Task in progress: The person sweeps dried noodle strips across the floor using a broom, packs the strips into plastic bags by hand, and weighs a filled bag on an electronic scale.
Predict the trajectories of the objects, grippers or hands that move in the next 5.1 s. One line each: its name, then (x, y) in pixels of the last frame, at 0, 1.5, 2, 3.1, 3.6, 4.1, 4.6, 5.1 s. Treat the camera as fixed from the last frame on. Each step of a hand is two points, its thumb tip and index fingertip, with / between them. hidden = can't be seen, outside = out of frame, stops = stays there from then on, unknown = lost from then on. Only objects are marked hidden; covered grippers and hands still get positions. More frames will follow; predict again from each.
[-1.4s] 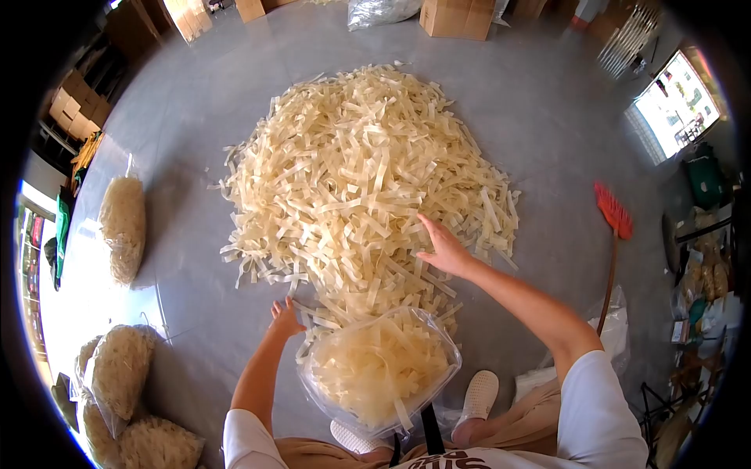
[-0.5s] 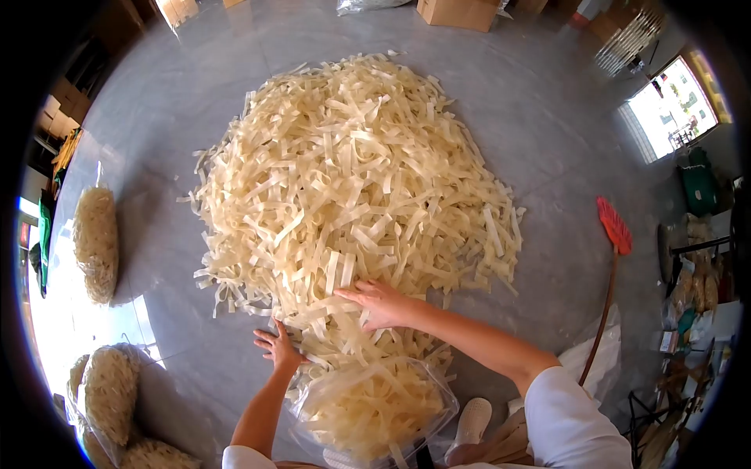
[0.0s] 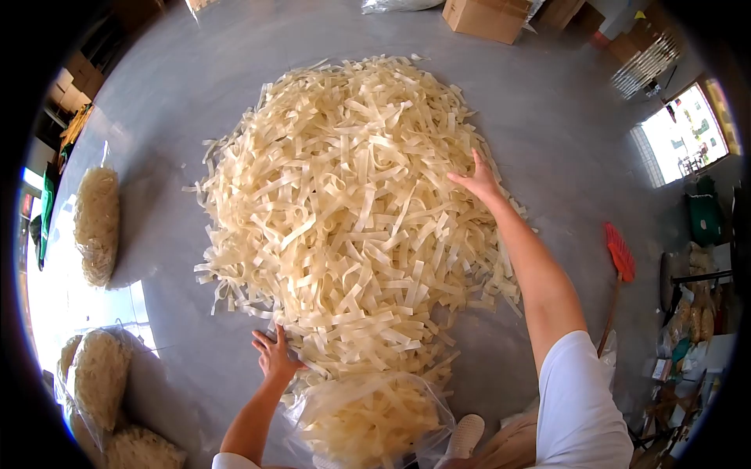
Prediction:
open clear plastic bag of noodle strips: (368, 420) (368, 420) (368, 420) (368, 420) (365, 420) (356, 416) stops
bunch of dried noodle strips: hidden (370, 306) (379, 307) (377, 422) (364, 423) (351, 431) hidden hidden
left hand: (305, 371)/(276, 324) (298, 335)/(278, 305) (366, 355)/(347, 299) outside/(369, 446) (301, 422)/(300, 422) (284, 407)/(291, 417) (287, 408)/(285, 416) (285, 407)/(285, 418)
right hand: (447, 175)/(473, 146) (424, 290)/(449, 254) (389, 340)/(398, 302) (414, 435)/(402, 396) (411, 448)/(390, 412) (397, 452)/(362, 436) (393, 438)/(362, 439) (402, 435)/(374, 436)

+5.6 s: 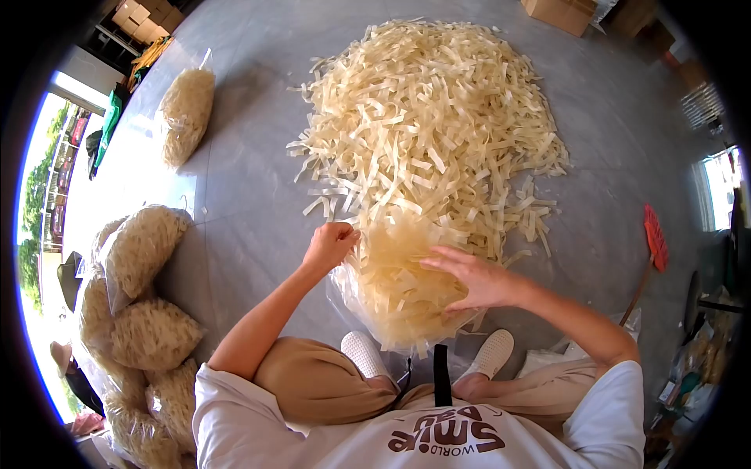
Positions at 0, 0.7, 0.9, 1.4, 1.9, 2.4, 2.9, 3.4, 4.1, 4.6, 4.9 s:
open clear plastic bag of noodle strips: (405, 286) (408, 281) (402, 273) (392, 270) (396, 266) (405, 263) (402, 261) (404, 266) (398, 287) (398, 281) (395, 275)
left hand: (356, 233)/(351, 245) (335, 229)/(332, 241) (316, 218)/(317, 231) (300, 210)/(302, 225) (322, 223)/(317, 218) (341, 237)/(336, 236) (337, 219)/(333, 223) (335, 224)/(321, 231) (305, 263)/(295, 278) (314, 250)/(304, 264) (306, 216)/(305, 229)
right hand: (448, 302)/(427, 263) (486, 296)/(499, 299) (485, 285)/(501, 296) (478, 272)/(490, 285) (479, 262)/(488, 275) (483, 258)/(493, 273) (482, 260)/(491, 272) (482, 263)/(498, 273) (485, 309)/(501, 311) (490, 267)/(499, 287) (502, 289)/(507, 230)

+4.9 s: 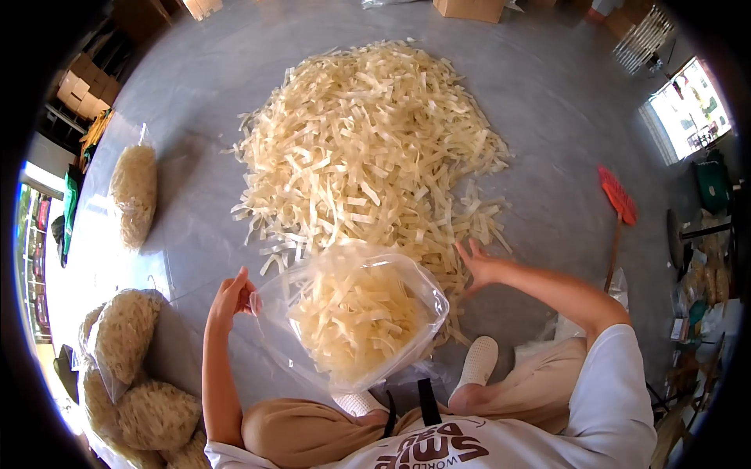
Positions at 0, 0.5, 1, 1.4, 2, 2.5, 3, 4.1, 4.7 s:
open clear plastic bag of noodle strips: (353, 318) (359, 320) (359, 320) (359, 320) (359, 320) (362, 314) (350, 336) (368, 325) (368, 325)
bunch of dried noodle strips: hidden (357, 245) (357, 224) (323, 187) (345, 306) hidden hidden hidden hidden
left hand: (256, 283)/(259, 295) (319, 282)/(307, 252) (350, 265)/(335, 217) (320, 235)/(304, 182) (305, 368)/(323, 332) (293, 290)/(281, 260) (244, 299)/(247, 312) (256, 249)/(222, 251) (336, 192)/(306, 165)
right hand: (467, 300)/(458, 242) (413, 276)/(430, 240) (362, 245)/(363, 212) (337, 215)/(332, 164) (424, 334)/(395, 328) (422, 272)/(424, 262) (451, 326)/(466, 330) (436, 183)/(460, 157) (349, 165)/(380, 136)

